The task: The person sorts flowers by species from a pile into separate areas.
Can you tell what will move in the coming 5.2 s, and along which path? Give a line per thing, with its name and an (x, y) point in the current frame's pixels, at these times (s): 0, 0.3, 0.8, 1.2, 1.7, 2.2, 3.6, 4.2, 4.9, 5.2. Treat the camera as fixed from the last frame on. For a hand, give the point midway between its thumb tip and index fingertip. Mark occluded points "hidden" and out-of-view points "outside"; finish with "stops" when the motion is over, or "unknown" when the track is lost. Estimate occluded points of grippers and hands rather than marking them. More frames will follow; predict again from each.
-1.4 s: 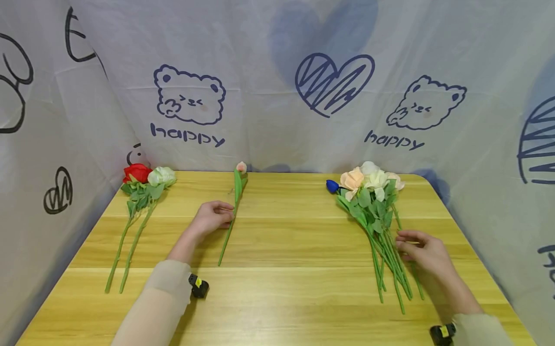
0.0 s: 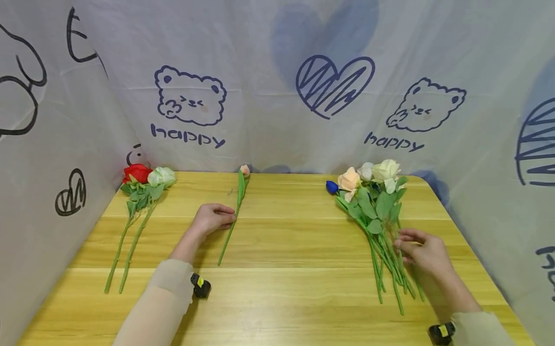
cream rose: (390, 211) (398, 206) (396, 191) (367, 182) (325, 181) (310, 180) (274, 182) (210, 192) (162, 206) (167, 215)
left hand: (236, 212) (235, 212) (242, 204) (265, 200) (293, 214) (296, 219) (266, 220) (206, 225) (160, 237) (159, 243)
right hand: (388, 232) (392, 223) (389, 211) (357, 203) (318, 198) (303, 195) (325, 202) (386, 222) (401, 230) (400, 230)

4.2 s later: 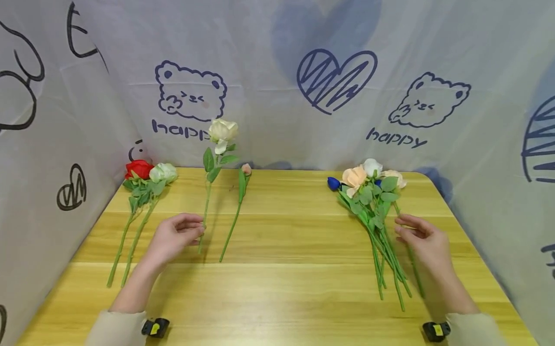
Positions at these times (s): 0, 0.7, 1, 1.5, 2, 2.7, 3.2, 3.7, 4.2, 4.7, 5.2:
cream rose: (209, 186) (162, 200) (167, 209) stops
pale pink long-stemmed rose: (400, 215) (400, 215) (400, 215) (400, 215) (403, 232) (412, 229) (395, 216) (337, 212) (291, 217) (279, 218) (277, 217)
left hand: (207, 220) (161, 233) (160, 238) (160, 241) (161, 242) (166, 231) (199, 211) (243, 202) (272, 201) stops
right hand: (387, 219) (403, 227) (402, 228) (398, 229) (395, 234) (401, 230) (387, 217) (336, 218) (293, 226) (279, 229) (276, 231)

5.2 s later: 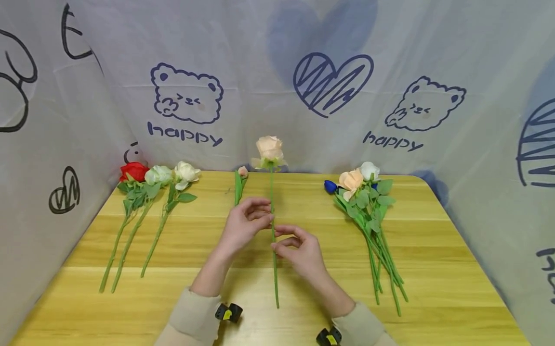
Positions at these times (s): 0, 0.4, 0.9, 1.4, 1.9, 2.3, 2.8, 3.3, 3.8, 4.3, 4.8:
pale pink long-stemmed rose: (273, 221) (273, 220) (241, 213) (182, 210) (139, 218) (128, 222) (135, 227) (140, 232) stops
white rose: (376, 208) (376, 208) (376, 208) (376, 208) (376, 208) (376, 208) (376, 208) (377, 211) (385, 216) (389, 203) (353, 193)
left hand: (270, 208) (269, 206) (243, 199) (189, 195) (152, 202) (141, 208) (149, 215) (153, 216) (150, 211) (179, 198) (236, 192)
right hand: (272, 234) (275, 232) (305, 224) (355, 220) (383, 230) (379, 238) (378, 239) (378, 239) (382, 235) (384, 220) (350, 217)

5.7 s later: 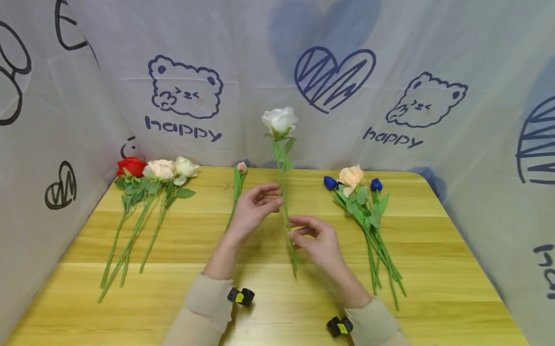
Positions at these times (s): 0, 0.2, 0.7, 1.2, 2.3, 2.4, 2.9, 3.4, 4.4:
white rose: (284, 192) (281, 193) (283, 196) (279, 195) (202, 199) (189, 201) (128, 207) (122, 216) (132, 220)
left hand: (279, 192) (278, 193) (278, 194) (273, 192) (202, 194) (190, 195) (137, 198) (133, 207) (141, 212)
right hand: (287, 224) (285, 226) (283, 228) (288, 225) (370, 224) (376, 226) (380, 234) (380, 235) (376, 243)

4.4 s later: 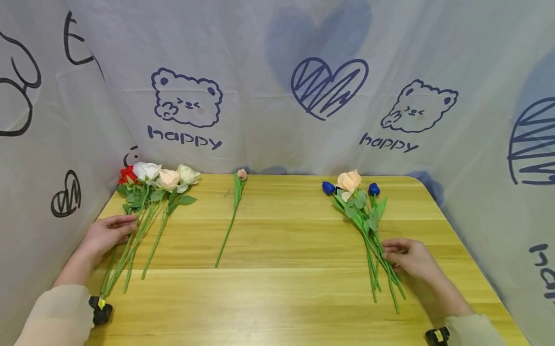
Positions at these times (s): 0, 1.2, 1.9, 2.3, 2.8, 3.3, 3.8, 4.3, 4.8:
peach rose: (364, 214) (363, 194) (322, 183) (314, 180) (305, 177) (302, 182) (301, 182) (271, 178) (224, 183)
left hand: (143, 218) (152, 199) (236, 197) (275, 211) (285, 225) (286, 228) (285, 228) (258, 224) (214, 225)
right hand: (375, 246) (365, 222) (318, 209) (306, 204) (295, 202) (292, 205) (294, 205) (318, 206) (355, 216)

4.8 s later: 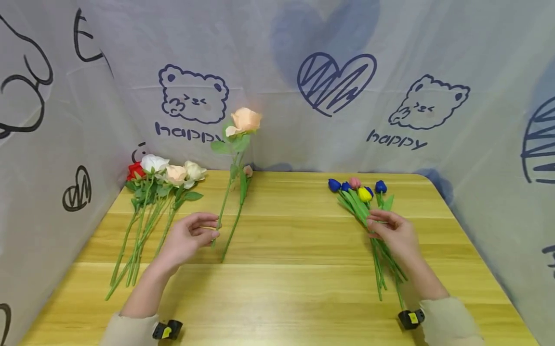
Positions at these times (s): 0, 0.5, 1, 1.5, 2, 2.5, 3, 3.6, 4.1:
peach rose: (231, 180) (180, 191) (148, 203) (153, 204) stops
yellow tulip: (370, 208) (370, 208) (370, 208) (370, 208) (378, 233) (386, 234) (376, 221) (331, 202) (318, 189)
left hand: (220, 222) (175, 230) (144, 235) (148, 236) (148, 237) (151, 227) (199, 208) (282, 215) (307, 221)
right hand: (361, 214) (379, 230) (377, 241) (379, 243) (380, 246) (381, 235) (369, 216) (330, 205) (314, 199)

